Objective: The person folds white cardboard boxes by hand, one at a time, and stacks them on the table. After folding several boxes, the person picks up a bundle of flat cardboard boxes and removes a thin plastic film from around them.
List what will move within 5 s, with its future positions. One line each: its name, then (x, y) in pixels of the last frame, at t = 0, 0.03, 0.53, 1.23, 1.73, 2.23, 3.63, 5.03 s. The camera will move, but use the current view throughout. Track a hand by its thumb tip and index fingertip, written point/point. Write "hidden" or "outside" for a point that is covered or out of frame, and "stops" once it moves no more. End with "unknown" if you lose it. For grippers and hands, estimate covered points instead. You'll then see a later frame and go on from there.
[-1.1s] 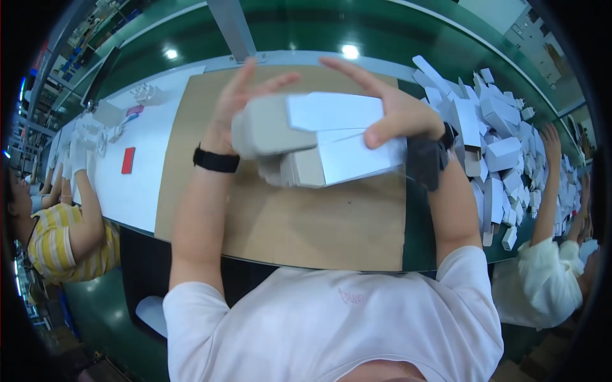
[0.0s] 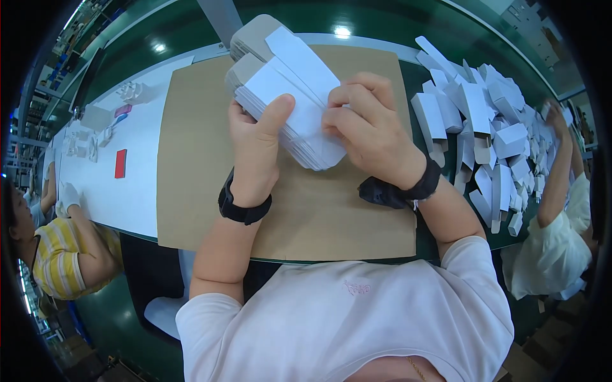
bundle of flat white cardboard boxes: (287, 95) (288, 95) (294, 100) (299, 101) (296, 106) (300, 110) (287, 105) (325, 104)
thin clear plastic film strip: hidden hidden (340, 109) (340, 116) (324, 122) (320, 120) (331, 156) (337, 20)
left hand: (287, 96)/(265, 83) (287, 96)/(265, 83) (282, 92)/(276, 84) (298, 99)/(282, 86) (281, 91)/(285, 87) (286, 92)/(290, 90) (275, 89)/(278, 88) (330, 132)/(281, 78)
right hand: (338, 126)/(332, 122) (339, 126)/(334, 121) (348, 103)/(350, 92) (339, 115)/(337, 109) (339, 128)/(329, 120) (338, 133)/(330, 121) (332, 142)/(339, 139) outside

